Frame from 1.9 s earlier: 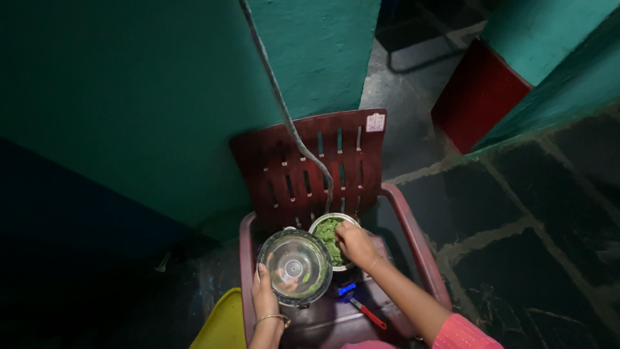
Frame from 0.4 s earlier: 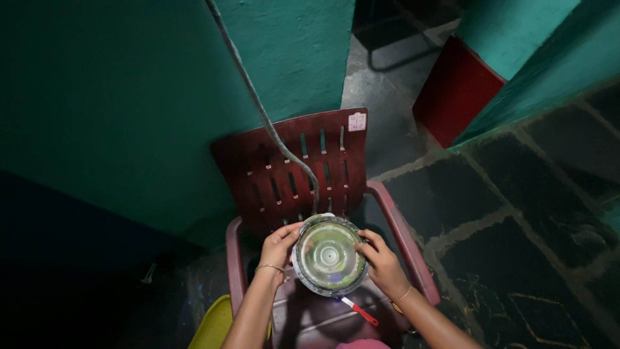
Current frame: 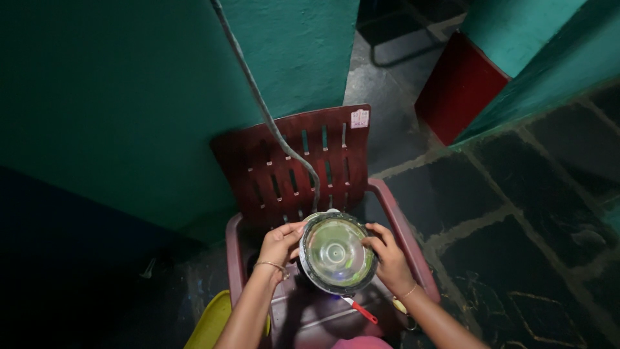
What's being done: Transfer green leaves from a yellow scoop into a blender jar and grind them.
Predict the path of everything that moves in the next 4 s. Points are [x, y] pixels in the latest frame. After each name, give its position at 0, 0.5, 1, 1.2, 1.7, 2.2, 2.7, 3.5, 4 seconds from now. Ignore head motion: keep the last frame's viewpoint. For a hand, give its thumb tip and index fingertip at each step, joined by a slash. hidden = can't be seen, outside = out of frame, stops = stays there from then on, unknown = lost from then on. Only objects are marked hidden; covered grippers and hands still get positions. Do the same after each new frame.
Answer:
clear round blender lid: [337, 253] [340, 253] [331, 250] [327, 252] [327, 254] [326, 256] [329, 253] [323, 240] [321, 240]
left hand: [302, 228]/[309, 224] [300, 230]/[308, 228] [282, 227]/[303, 218] [282, 229]/[299, 218] [282, 226]/[303, 217] [292, 230]/[300, 220] [298, 227]/[304, 218] [290, 222]/[291, 212] [283, 223]/[286, 212]
right hand: [369, 252]/[363, 240] [366, 250]/[365, 239] [362, 245]/[362, 235] [372, 246]/[356, 230] [318, 218]/[318, 212] [354, 223]/[352, 219] [343, 233]/[342, 231] [336, 278]/[334, 289] [335, 285]/[330, 278]

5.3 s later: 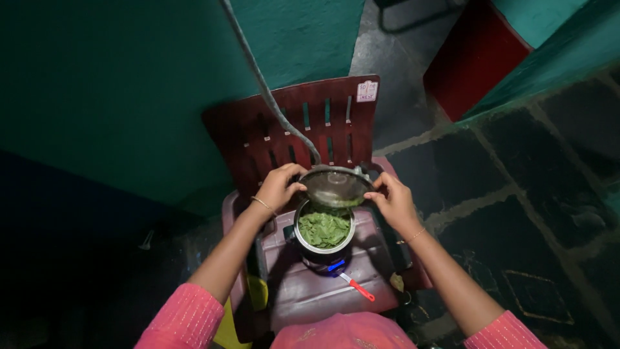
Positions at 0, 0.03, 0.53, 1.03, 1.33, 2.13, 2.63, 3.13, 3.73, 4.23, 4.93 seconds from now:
clear round blender lid: [335, 186] [335, 185] [329, 204] [329, 224] [330, 222] [330, 218] [326, 223] [328, 227] [325, 226] [324, 225] [326, 213]
left hand: [305, 189]/[306, 174] [305, 189]/[306, 173] [292, 206]/[300, 198] [299, 222]/[305, 217] [304, 216]/[310, 212] [306, 210]/[314, 206] [297, 204]/[301, 196] [308, 208]/[302, 204] [303, 206]/[299, 207] [300, 204]/[301, 205] [323, 242]/[285, 204]
right hand: [366, 195]/[378, 191] [367, 194]/[379, 190] [361, 217]/[360, 211] [358, 250]/[354, 244] [359, 254]/[354, 247] [360, 257]/[355, 250] [357, 212]/[360, 206] [355, 209]/[355, 214] [354, 208]/[350, 210] [353, 208]/[348, 208] [373, 254]/[370, 254]

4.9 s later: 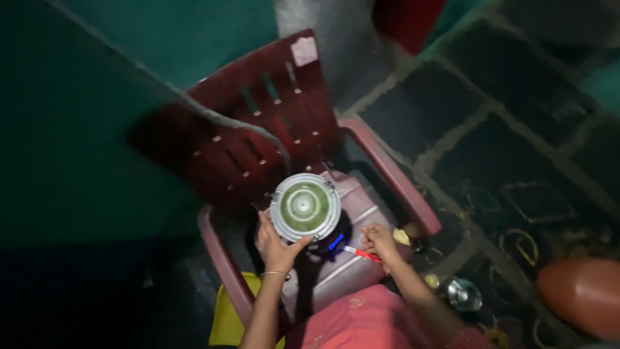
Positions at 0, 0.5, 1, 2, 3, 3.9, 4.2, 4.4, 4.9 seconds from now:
clear round blender lid: [304, 207] [309, 210] [313, 217] [337, 222] [333, 220] [332, 217] [332, 217] [331, 217] [328, 220]
red-handled knife: [361, 253] [361, 253] [361, 253] [361, 253] [361, 253] [361, 253] [361, 253] [361, 257] [386, 268]
left hand: [310, 237]/[260, 210] [322, 250]/[270, 211] [303, 250]/[272, 213] [361, 241]/[339, 194] [356, 233]/[340, 192] [355, 230]/[339, 189] [355, 230]/[339, 189] [355, 232]/[339, 190] [351, 232]/[333, 191]
right hand: [366, 229]/[363, 229] [357, 260]/[357, 257] [339, 261]/[350, 252] [354, 257]/[354, 255] [356, 248]/[351, 259] [351, 256]/[351, 253] [357, 256]/[360, 250] [368, 257]/[372, 247] [396, 286]/[399, 280]

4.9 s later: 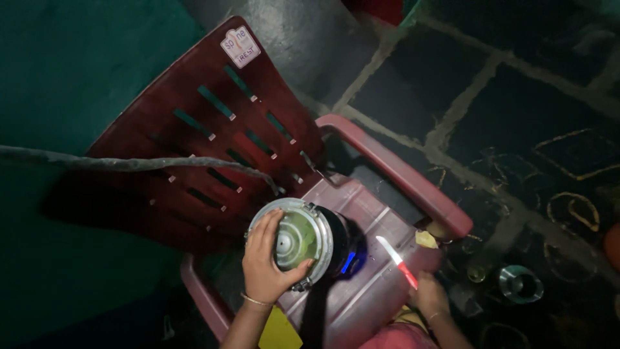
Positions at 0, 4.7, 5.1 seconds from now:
clear round blender lid: [289, 243] [325, 247] [322, 267]
red-handled knife: [400, 264] [443, 269] [443, 269]
left hand: [311, 258]/[279, 211] [341, 270]/[316, 223] [346, 287]/[310, 241]

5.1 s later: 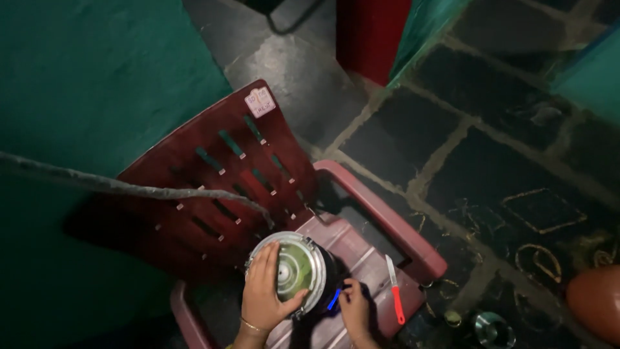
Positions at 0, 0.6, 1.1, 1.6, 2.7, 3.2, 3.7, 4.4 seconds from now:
clear round blender lid: [286, 272] [285, 268] [294, 266] [293, 267] [294, 263] [292, 266] [291, 263] [300, 259]
left hand: [305, 289]/[275, 243] [307, 285]/[274, 238] [314, 286]/[277, 235] [315, 286]/[281, 239] [316, 279]/[283, 236] [313, 281]/[280, 238] [311, 281]/[276, 239] [291, 267]/[261, 235]
right hand: [342, 293]/[347, 282] [333, 306]/[343, 289] [338, 304]/[342, 293] [345, 288]/[338, 300] [343, 299]/[350, 284] [356, 248]/[354, 244] [312, 226]/[310, 231] [314, 232]/[319, 229]

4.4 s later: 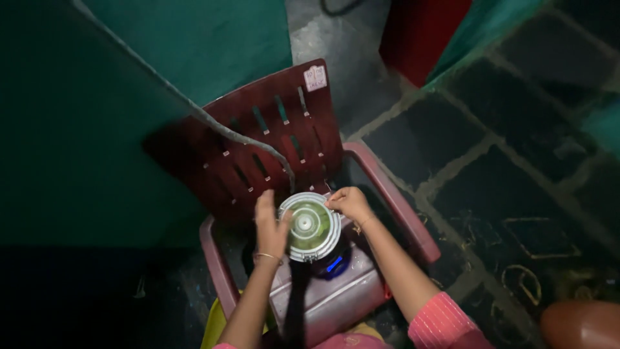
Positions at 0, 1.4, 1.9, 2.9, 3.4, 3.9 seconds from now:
clear round blender lid: [308, 225] [306, 223] [306, 221] [270, 300] [277, 292] [278, 295]
bunch of green leaves: [310, 228] [310, 228] [310, 228] [310, 228] [310, 228] [298, 216]
left hand: [301, 225]/[282, 194] [303, 255]/[304, 255] [304, 249]/[304, 254] [232, 301]/[263, 285] [247, 303]/[262, 280] [249, 304]/[263, 286]
right hand: [325, 204]/[329, 203] [326, 204]/[331, 201] [325, 202]/[332, 198] [290, 333]/[280, 326] [302, 224]/[310, 198] [295, 225]/[289, 210]

